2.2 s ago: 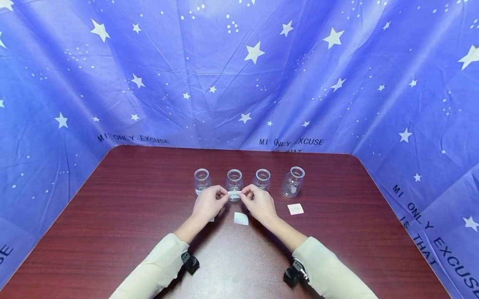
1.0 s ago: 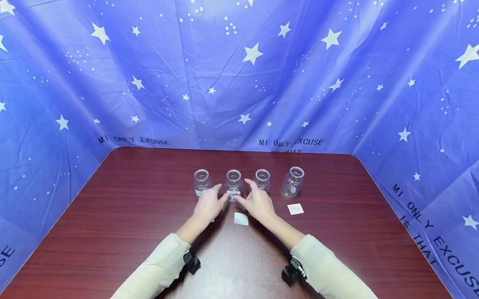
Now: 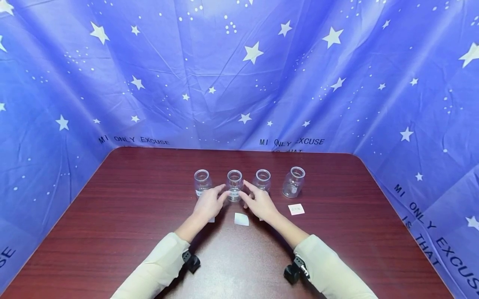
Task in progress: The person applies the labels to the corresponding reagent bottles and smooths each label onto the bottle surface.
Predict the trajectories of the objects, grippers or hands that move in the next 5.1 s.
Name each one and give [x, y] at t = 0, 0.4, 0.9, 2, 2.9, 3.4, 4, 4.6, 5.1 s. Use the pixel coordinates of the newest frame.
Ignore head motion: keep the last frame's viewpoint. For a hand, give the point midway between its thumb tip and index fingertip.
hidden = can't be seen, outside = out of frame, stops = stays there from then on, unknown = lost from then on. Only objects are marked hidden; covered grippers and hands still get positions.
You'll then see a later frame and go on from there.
left hand: [230, 189] [230, 189] [230, 193] [229, 191] [251, 208] [264, 216] stops
right hand: [244, 186] [246, 187] [244, 191] [244, 188] [261, 205] [274, 215] stops

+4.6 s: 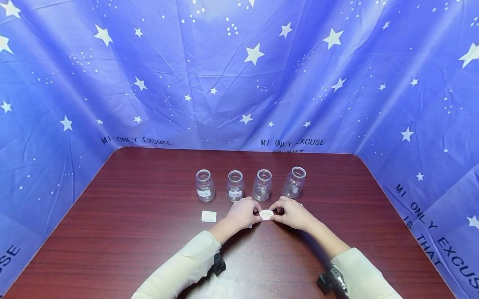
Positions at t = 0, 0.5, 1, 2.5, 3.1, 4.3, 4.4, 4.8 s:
white adhesive label: [266, 214] [265, 214] [264, 208] [258, 204] [256, 205] [266, 200] [268, 199] [274, 196]
left hand: [265, 218] [264, 217] [260, 211] stops
right hand: [275, 216] [274, 217] [273, 213] [263, 209] [259, 210] [278, 203] [280, 202] [286, 198]

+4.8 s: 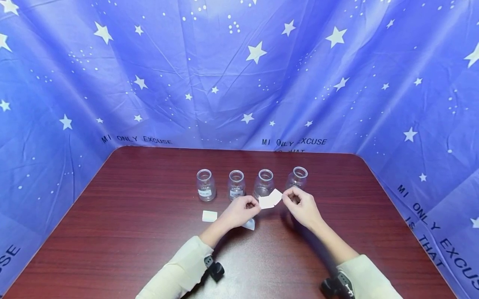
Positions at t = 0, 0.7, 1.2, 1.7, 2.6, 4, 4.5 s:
white adhesive label: [275, 196] [282, 194] [279, 197] [276, 199] [271, 200] [266, 202] [266, 201]
label backing paper: [266, 203] [274, 209] [270, 214] stops
left hand: [263, 210] [271, 215] [267, 221] [264, 221] [264, 207] [266, 200] [262, 202]
right hand: [287, 199] [295, 196] [292, 199] [289, 202] [283, 201] [273, 207] [270, 210]

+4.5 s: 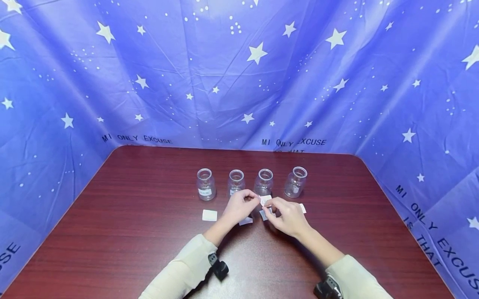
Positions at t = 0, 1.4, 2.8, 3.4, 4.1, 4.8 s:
left hand: [262, 201] [263, 202] [263, 195] [263, 195] [259, 192] [261, 189]
right hand: [270, 209] [276, 203] [276, 195] [275, 195] [275, 191] [275, 187]

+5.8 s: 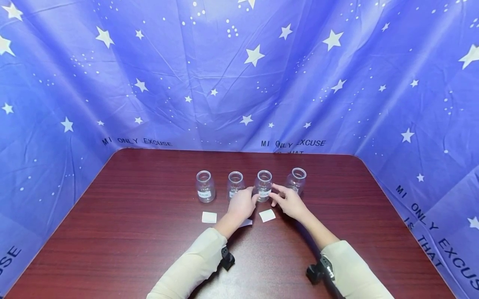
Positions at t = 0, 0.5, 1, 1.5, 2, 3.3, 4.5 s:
left hand: [259, 192] [260, 189] [260, 190] [265, 199] [286, 210] [295, 214] [296, 211]
right hand: [274, 190] [274, 189] [276, 188] [282, 193] [295, 200] [306, 211] [307, 212]

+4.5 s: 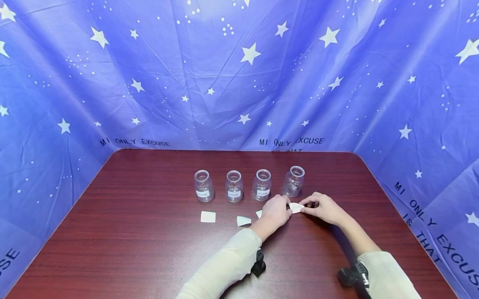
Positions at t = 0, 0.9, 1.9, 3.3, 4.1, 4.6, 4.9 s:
white adhesive label: [296, 208] [296, 204] [294, 200] [295, 200] [306, 194] stops
label backing paper: hidden hidden hidden [294, 203] [301, 204] [301, 212] [296, 211]
left hand: [294, 210] [294, 209] [297, 204] [295, 204] [298, 213] [297, 219] [292, 219]
right hand: [305, 210] [305, 206] [300, 204] [305, 198] [317, 192] stops

